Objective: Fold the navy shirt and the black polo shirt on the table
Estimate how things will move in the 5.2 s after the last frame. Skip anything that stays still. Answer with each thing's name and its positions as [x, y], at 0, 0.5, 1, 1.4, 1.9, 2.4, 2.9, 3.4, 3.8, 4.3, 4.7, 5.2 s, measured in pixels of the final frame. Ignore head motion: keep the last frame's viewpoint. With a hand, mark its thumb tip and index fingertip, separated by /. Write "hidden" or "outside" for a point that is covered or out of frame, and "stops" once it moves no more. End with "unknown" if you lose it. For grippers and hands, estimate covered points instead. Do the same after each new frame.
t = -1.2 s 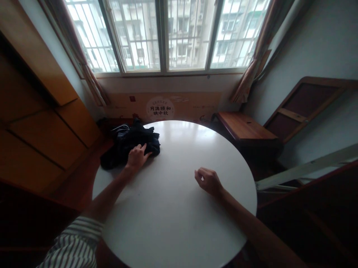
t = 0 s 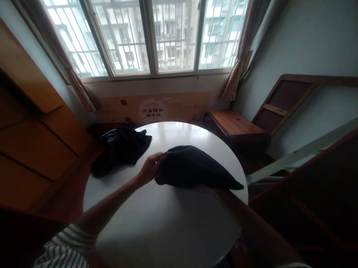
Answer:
navy button-up shirt: [193, 167] [178, 163] [178, 167] [174, 153] [169, 174] [173, 181] [164, 181] [165, 185] [165, 193] [172, 182] [174, 152] [168, 161]
left hand: [166, 156]/[164, 165] [157, 158]/[154, 149] unknown

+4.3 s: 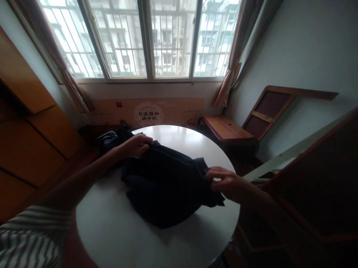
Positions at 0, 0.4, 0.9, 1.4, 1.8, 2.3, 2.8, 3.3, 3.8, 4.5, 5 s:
navy button-up shirt: [171, 182] [172, 155] [165, 164] [186, 170] [184, 170] [179, 178] [179, 184] [180, 188] [180, 193] [182, 181] [180, 174]
left hand: [149, 148]/[149, 151] [146, 118]/[147, 120] [151, 157]/[146, 150] [134, 171]/[137, 172] [157, 157]/[153, 155] [159, 155]/[154, 159] [159, 191]/[152, 195] [133, 192]/[129, 197] [162, 143]/[161, 142] [165, 127]/[163, 123] [160, 241]/[162, 203]

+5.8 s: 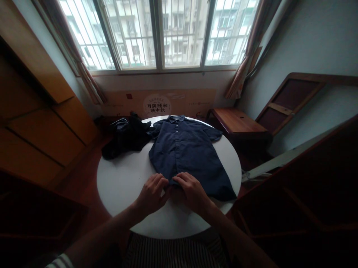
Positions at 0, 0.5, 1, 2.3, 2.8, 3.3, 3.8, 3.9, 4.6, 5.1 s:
navy button-up shirt: [186, 155] [185, 155] [184, 158] [179, 163] stops
left hand: [167, 186]/[167, 189] [153, 185]/[159, 179] [138, 188]/[144, 186] [125, 194]/[134, 187] [123, 193]/[126, 185] [120, 196]/[121, 191] [134, 162]/[140, 161] [148, 139]/[152, 139] [153, 125]/[149, 123] [155, 126]/[156, 125]
right hand: [176, 189]/[170, 180] [187, 178]/[181, 174] [188, 189]/[176, 182] [239, 198]/[220, 183] [236, 193]/[229, 179] [249, 199]/[237, 185] [217, 177]/[201, 170] [180, 163]/[172, 162] [165, 161]/[166, 161] [160, 167]/[159, 160]

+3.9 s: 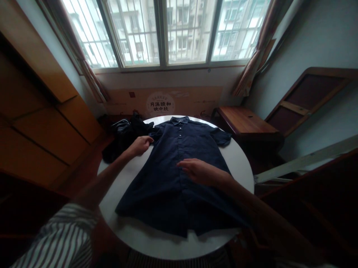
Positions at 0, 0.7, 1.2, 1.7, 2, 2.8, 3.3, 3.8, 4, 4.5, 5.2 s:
left hand: [150, 142]/[154, 141] [155, 126]/[152, 124] [158, 127]/[159, 126] [168, 137]/[167, 137] [173, 133]/[171, 130] [129, 196]/[124, 185] [123, 202]/[123, 191] [152, 197]/[162, 193] [177, 159]/[180, 158] [184, 141]/[182, 135] unknown
right hand: [185, 171]/[176, 169] [168, 165]/[169, 166] [163, 173]/[161, 165] [154, 247]/[138, 214] [156, 262]/[136, 233] [246, 222]/[245, 200] [249, 227]/[246, 211] [200, 225]/[194, 207] [215, 158]/[212, 159] [217, 139]/[217, 135] [228, 136]/[227, 132]

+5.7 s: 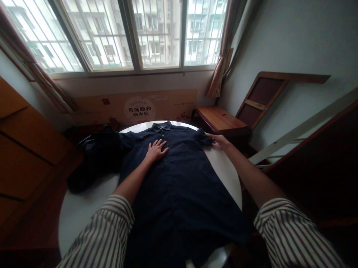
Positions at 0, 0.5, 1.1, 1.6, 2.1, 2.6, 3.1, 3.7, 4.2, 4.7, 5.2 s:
navy button-up shirt: [171, 186] [172, 186] [171, 184] [168, 182] [165, 182] [166, 181] [169, 185] [170, 186] [170, 190] [169, 196] [168, 188]
right hand: [206, 136]/[209, 134] [210, 135]/[210, 128] [174, 146]/[175, 140] stops

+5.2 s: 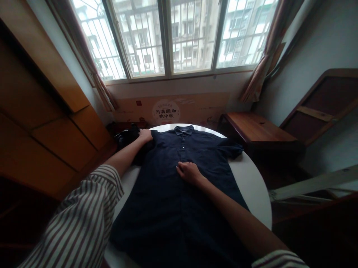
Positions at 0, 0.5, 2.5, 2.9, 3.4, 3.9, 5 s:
left hand: [154, 137]/[149, 134] [159, 133]/[157, 126] [171, 153]/[169, 147] [172, 153]/[169, 147] [172, 153]/[169, 147] [167, 153]/[168, 150] [121, 223]/[120, 216]
right hand: [177, 168]/[180, 170] [177, 168]/[179, 170] [222, 139]/[225, 129] [215, 142]/[217, 143] [211, 135]/[212, 134] [208, 208]/[203, 192] outside

